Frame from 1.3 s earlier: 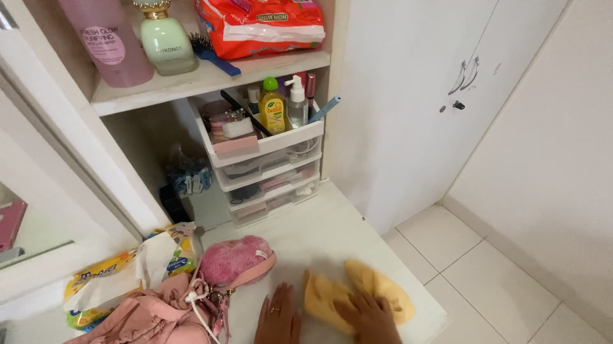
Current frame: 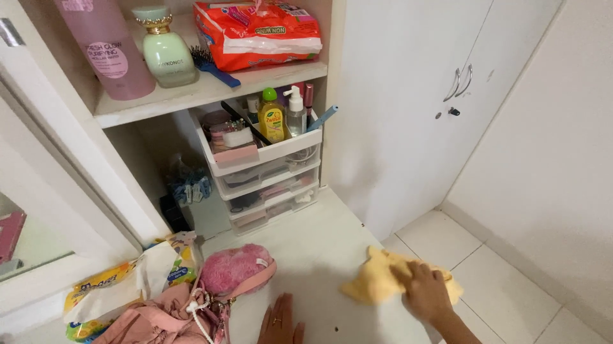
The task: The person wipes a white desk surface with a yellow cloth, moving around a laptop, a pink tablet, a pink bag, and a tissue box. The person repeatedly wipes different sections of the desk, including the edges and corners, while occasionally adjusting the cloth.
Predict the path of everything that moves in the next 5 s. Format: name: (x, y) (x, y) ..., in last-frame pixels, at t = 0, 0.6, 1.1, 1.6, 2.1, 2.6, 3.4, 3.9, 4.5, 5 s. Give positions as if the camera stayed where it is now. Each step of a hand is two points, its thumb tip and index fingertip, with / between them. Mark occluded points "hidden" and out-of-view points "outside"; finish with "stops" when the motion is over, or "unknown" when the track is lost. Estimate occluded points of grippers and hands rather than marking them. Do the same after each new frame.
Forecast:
yellow cloth: (395, 277) (371, 304) (372, 279) (377, 304) (345, 272) (361, 295) (360, 301) (363, 275) (380, 277) (328, 320)
left hand: (303, 321)/(289, 293) (304, 319)/(290, 292) (305, 320)/(291, 292) (304, 322)/(290, 293) (307, 317)/(291, 292) (299, 318)/(285, 294) (299, 312)/(287, 291) (303, 320)/(286, 293) outside/(280, 333) outside
right hand: (413, 291)/(393, 267) (358, 339)/(346, 324) (375, 278)/(385, 261) (370, 322)/(365, 305) (331, 286)/(333, 263) (384, 289)/(353, 264) (356, 323)/(338, 314) (356, 284)/(362, 266) (389, 283)/(387, 262) outside/(302, 321)

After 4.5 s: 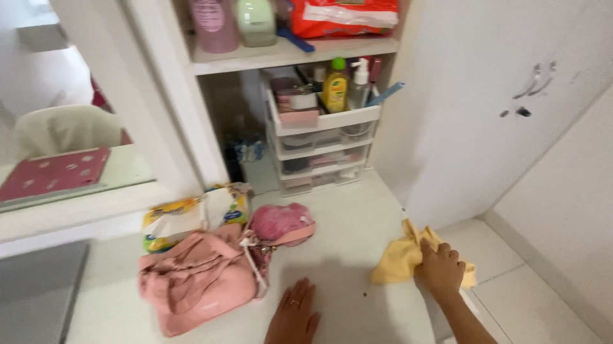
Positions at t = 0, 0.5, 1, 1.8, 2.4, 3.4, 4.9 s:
yellow cloth: (414, 258) (359, 283) outside outside (123, 329) outside outside
left hand: (317, 313)/(312, 286) outside/(269, 319) outside outside outside outside outside
right hand: (423, 266)/(423, 246) (340, 309)/(334, 280) outside outside outside/(82, 321) outside outside

